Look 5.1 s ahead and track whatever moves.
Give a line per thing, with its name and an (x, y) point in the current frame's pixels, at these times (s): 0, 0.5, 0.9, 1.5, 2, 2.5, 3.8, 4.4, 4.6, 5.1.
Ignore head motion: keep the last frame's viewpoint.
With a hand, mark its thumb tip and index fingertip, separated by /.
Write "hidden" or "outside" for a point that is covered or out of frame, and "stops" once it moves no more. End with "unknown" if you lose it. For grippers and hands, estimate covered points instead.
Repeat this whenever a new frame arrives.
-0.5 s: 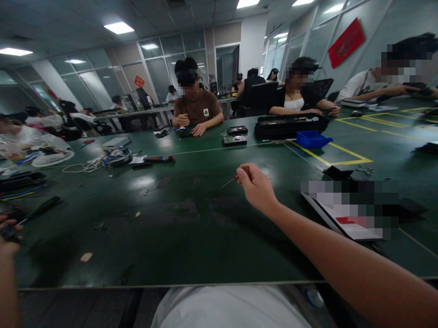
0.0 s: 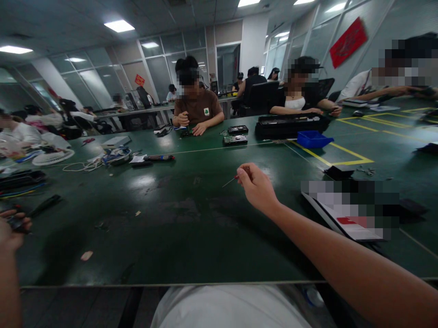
black cylindrical tool with silver ring: hidden (62, 199) (162, 169) (209, 187) (210, 187) (210, 187) (210, 186) (211, 186) (212, 187) (213, 188)
right hand: (239, 169)/(237, 173) (236, 170)/(235, 174) (232, 174)/(232, 180) (238, 171)/(234, 172) (234, 175)/(232, 174) (235, 172)/(233, 174) (246, 163)/(242, 171) (238, 169)/(236, 173) stops

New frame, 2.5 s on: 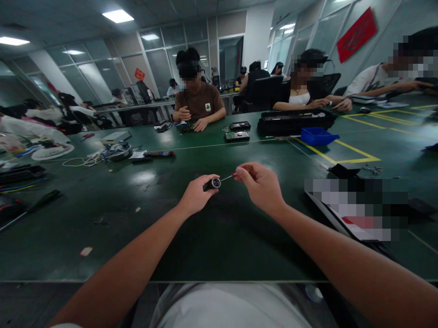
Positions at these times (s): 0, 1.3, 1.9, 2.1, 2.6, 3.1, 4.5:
black cylindrical tool with silver ring: (211, 184) (211, 183) (212, 183) (213, 184) (214, 185) (214, 187) (202, 184)
left hand: (217, 190)/(220, 177) (215, 187)/(220, 175) (215, 187)/(220, 174) (216, 189)/(221, 175) (218, 191)/(222, 176) (218, 192)/(222, 178) (210, 188)/(211, 183)
right hand: (238, 169)/(235, 171) (249, 160)/(245, 168) (241, 165)/(238, 170) (241, 166)/(238, 171) (244, 165)/(241, 169) stops

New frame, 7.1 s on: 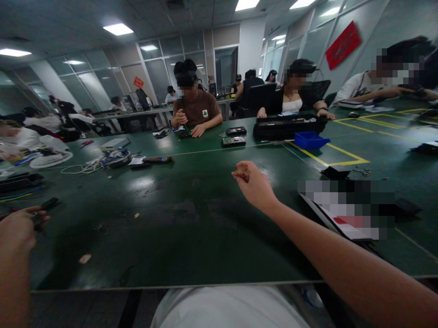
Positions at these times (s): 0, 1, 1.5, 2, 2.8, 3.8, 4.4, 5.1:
black cylindrical tool with silver ring: (36, 220) (208, 179) (211, 187) stops
left hand: (40, 212)/(38, 212) (214, 186)/(216, 175) (216, 193)/(218, 180) stops
right hand: (238, 178)/(235, 167) (237, 175)/(233, 170) (238, 170)/(236, 172) (236, 172)/(234, 178) (238, 172)/(235, 170) (242, 167)/(238, 171) (240, 170)/(237, 177) (241, 166)/(239, 173)

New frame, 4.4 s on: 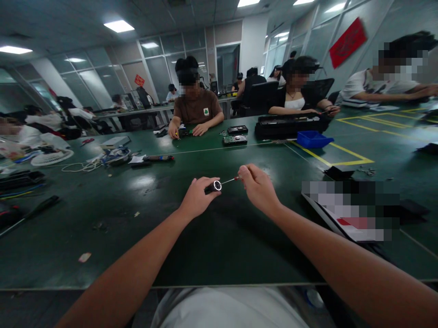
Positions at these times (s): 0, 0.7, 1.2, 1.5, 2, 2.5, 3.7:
black cylindrical tool with silver ring: (213, 187) (213, 185) (214, 186) (214, 187) (215, 188) (216, 190) (231, 196)
left hand: (219, 192)/(220, 179) (218, 191)/(221, 177) (219, 192)/(222, 178) (220, 193)/(222, 179) (220, 194)/(223, 180) (221, 195)/(224, 182) (238, 202)/(236, 197)
right hand: (242, 169)/(239, 176) (243, 165)/(241, 172) (242, 167)/(239, 172) (244, 166)/(241, 172) (243, 167)/(242, 171) (243, 167)/(242, 172) (250, 163)/(247, 167)

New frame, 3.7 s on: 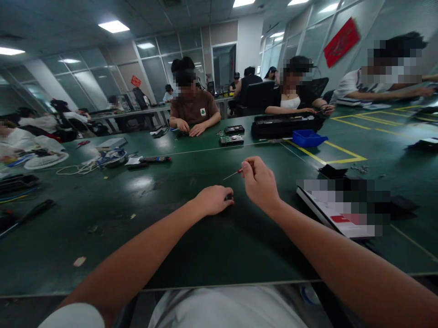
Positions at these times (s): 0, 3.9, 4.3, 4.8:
small red-handled screwdriver: (237, 172) (231, 178) stops
black cylindrical tool with silver ring: (227, 196) (56, 212) (142, 175) (208, 187)
left hand: (234, 202)/(233, 197) (67, 203)/(70, 208) (146, 174)/(152, 174) (213, 191)/(214, 185)
right hand: (245, 163)/(242, 167) (234, 168)/(233, 173) (232, 168)/(232, 174) (236, 168)/(234, 175)

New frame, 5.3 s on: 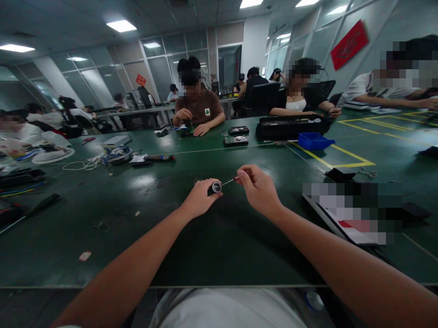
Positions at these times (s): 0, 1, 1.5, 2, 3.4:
left hand: (222, 193)/(221, 186) (222, 195)/(220, 187) (222, 193)/(220, 184) (222, 196)/(221, 186) (226, 197)/(225, 194)
right hand: (239, 171)/(237, 173) (239, 174)/(234, 176) (248, 165)/(245, 171) (241, 171)/(239, 174) (244, 169)/(242, 173)

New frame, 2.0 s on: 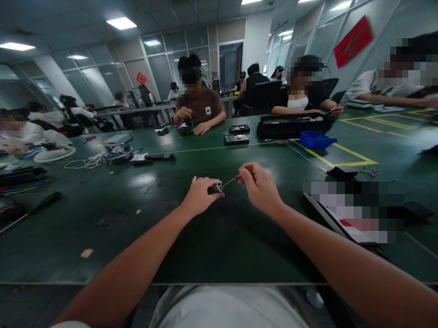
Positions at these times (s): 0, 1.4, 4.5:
left hand: (223, 194)/(222, 185) (227, 196)/(226, 193) unknown

